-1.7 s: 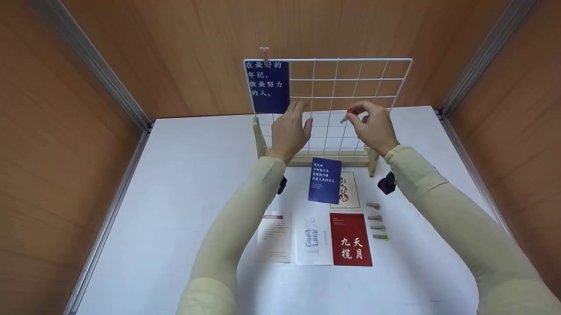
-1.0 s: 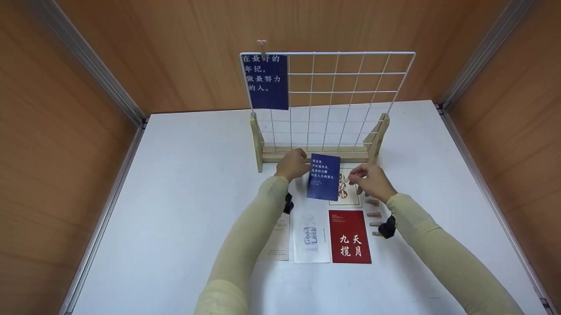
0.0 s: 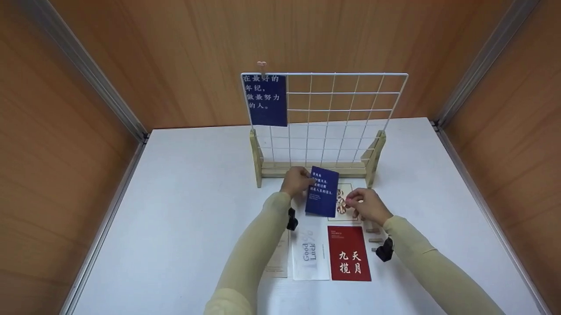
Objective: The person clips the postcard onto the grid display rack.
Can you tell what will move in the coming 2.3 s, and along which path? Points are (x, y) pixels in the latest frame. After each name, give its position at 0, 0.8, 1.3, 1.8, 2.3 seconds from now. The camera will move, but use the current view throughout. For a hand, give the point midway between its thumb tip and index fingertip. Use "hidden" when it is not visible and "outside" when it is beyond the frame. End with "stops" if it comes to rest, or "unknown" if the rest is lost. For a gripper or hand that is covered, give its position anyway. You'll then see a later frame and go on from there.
navy postcard with small white text: (322, 192) (320, 181) (322, 167) (326, 151) (325, 126)
wooden clip with bright pink decoration: (349, 203) (346, 197) (348, 183) (343, 175) (344, 148)
left hand: (309, 180) (306, 168) (306, 156) (309, 139) (307, 115)
right hand: (343, 202) (339, 196) (342, 183) (339, 174) (342, 144)

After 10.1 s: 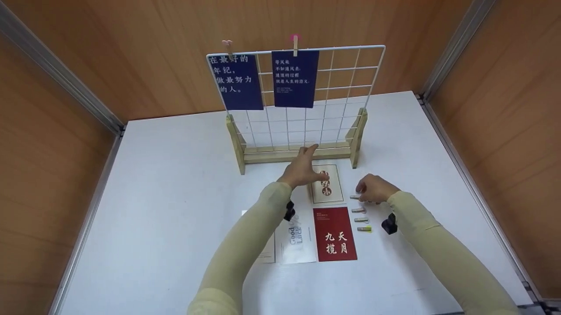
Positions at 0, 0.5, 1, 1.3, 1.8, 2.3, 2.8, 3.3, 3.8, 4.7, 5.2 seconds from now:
cream postcard with red emblem: (326, 184) (326, 184) (326, 184) (326, 184) (325, 182) (324, 177) (329, 162) (336, 142) (340, 127) (350, 93) (354, 81)
wooden clip with pale decoration: (356, 197) (355, 196) (356, 195) (356, 191) (357, 189) (360, 173) (358, 165) (366, 152) (378, 128) (376, 71) (379, 52)
left hand: (320, 161) (316, 172) (314, 174) (315, 175) (315, 171) (313, 160) (310, 146) (311, 134) (312, 126) (339, 71) (344, 60)
right hand: (354, 196) (353, 198) (354, 196) (355, 193) (354, 189) (354, 176) (352, 167) (358, 152) (365, 131) (372, 79) (375, 61)

